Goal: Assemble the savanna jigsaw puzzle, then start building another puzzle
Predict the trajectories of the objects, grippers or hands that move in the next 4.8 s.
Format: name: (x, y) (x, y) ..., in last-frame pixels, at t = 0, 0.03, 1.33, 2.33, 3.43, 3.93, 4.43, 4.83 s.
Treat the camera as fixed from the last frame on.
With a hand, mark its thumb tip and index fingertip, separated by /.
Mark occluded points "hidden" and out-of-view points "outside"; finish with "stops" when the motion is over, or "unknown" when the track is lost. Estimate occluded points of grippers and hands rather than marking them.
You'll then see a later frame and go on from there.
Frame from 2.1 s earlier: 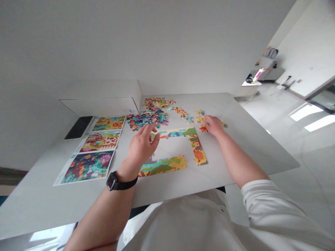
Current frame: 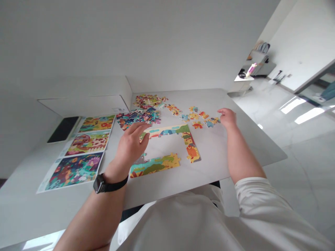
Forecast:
orange and yellow puzzle section with plant pattern: (205, 116) (205, 116) (196, 114) (167, 138) (186, 156) (184, 159) stops
left hand: (149, 133)/(153, 126) (150, 134)/(153, 126) (162, 139)/(162, 132) (164, 137)/(158, 133) (176, 163)/(183, 147) (176, 166)/(183, 159) (176, 168)/(182, 165) (176, 170)/(181, 166)
right hand: (221, 116)/(216, 112) (221, 116)/(216, 112) (196, 114)/(198, 111) (174, 143)/(165, 135) (190, 160)/(186, 155) stops

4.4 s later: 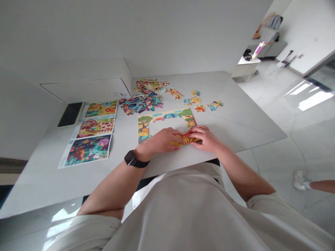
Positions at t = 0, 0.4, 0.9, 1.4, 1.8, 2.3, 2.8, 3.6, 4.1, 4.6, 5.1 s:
lion head puzzle section: (200, 109) (200, 109) (200, 109) (200, 109) (200, 109) (200, 109) (200, 109) (200, 109) (199, 111) (190, 109) (172, 120)
left hand: (179, 148)/(184, 145) (179, 149)/(184, 146) (179, 148)/(184, 146) (184, 151)/(193, 144) (185, 151)/(192, 144) (180, 141)/(188, 138) (177, 141)/(184, 140) (155, 115)/(159, 111) (158, 117)/(161, 114) (165, 117)/(164, 115) (170, 120)/(166, 124)
right hand: (191, 142)/(187, 138) (191, 141)/(187, 137) (192, 141)/(189, 140) (199, 133)/(196, 134) (198, 135)/(194, 136) (197, 135)/(194, 135) (197, 134)/(193, 134) (205, 104)/(203, 102) (200, 112)/(200, 109) (192, 105)/(196, 105) (178, 114)/(179, 113)

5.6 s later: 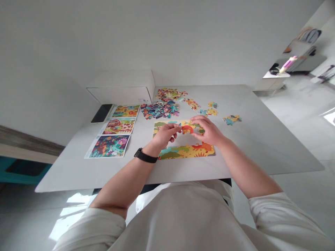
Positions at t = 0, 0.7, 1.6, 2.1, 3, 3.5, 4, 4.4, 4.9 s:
lion head puzzle section: (187, 129) (196, 137) (196, 142) stops
left hand: (184, 127)/(180, 130) (189, 142)/(188, 135) (191, 144)/(195, 139) (192, 149)/(196, 145) (192, 150)/(197, 145) (191, 152)/(198, 146) (180, 128)/(182, 124) (160, 115)/(162, 116) (167, 120)/(169, 119)
right hand: (192, 133)/(190, 125) (201, 140)/(200, 135) (201, 143)/(198, 140) (201, 143)/(197, 140) (208, 135)/(200, 139) (208, 136)/(198, 140) (207, 135)/(199, 137) (204, 135)/(198, 137) (209, 129)/(203, 130)

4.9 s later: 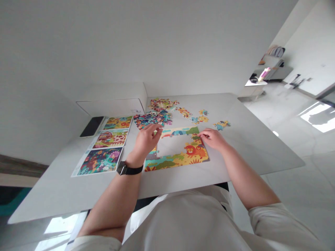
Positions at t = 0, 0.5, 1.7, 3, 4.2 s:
blue and yellow elephant puzzle section: (219, 125) (219, 126) (212, 131) (178, 136) (179, 135)
left hand: (161, 130)/(162, 128) (161, 131)/(163, 131) (159, 131)/(161, 129) (176, 137)/(171, 137) (176, 138)/(173, 138)
right hand: (201, 136)/(197, 137) (220, 128)/(215, 124) (212, 134)/(213, 127) (184, 130)/(185, 130) (185, 142)/(181, 137)

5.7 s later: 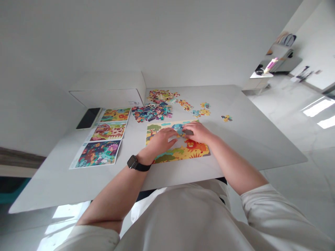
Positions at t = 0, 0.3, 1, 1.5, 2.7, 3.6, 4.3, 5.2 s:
light blue puzzle section: (196, 112) (196, 112) (196, 112) (196, 112) (196, 111) (187, 120) (179, 130) (177, 126)
left hand: (177, 139)/(179, 136) (177, 141)/(181, 138) (176, 141)/(180, 138) (176, 143)/(179, 138) (161, 124)/(164, 117) (166, 126)/(168, 121) (176, 133)/(175, 128) (177, 129)/(169, 129)
right hand: (185, 137)/(181, 133) (183, 137)/(180, 133) (184, 136)/(180, 136) (184, 135)/(180, 135) (199, 116)/(195, 108) (189, 120)/(191, 119) (180, 132)/(182, 131) (181, 133)/(178, 125)

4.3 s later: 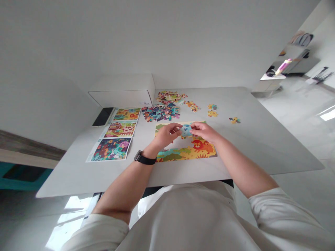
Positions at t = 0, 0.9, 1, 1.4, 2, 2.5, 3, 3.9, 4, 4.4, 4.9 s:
light blue puzzle section: (187, 130) (184, 126) (185, 126) (189, 127) (194, 133) (194, 132) (194, 132) (193, 131) (193, 131) (193, 131) hidden
left hand: (183, 133)/(183, 128) (185, 129)/(177, 129) (186, 130)/(178, 129) (181, 131)/(179, 128) (187, 144)/(192, 138) (189, 147)/(193, 139) (191, 147)/(195, 138) (180, 135)/(183, 128) (180, 134)/(182, 127) (170, 126)/(171, 121) (165, 126)/(165, 121)
right hand: (187, 132)/(189, 131) (188, 134)/(186, 125) (189, 133)/(186, 125) (196, 131)/(193, 126) (200, 135)/(197, 133) (199, 135)/(196, 133) (199, 136)/(196, 134) (200, 135)/(195, 137) (201, 135)/(195, 138) (201, 134)/(196, 138) (195, 135)/(189, 135)

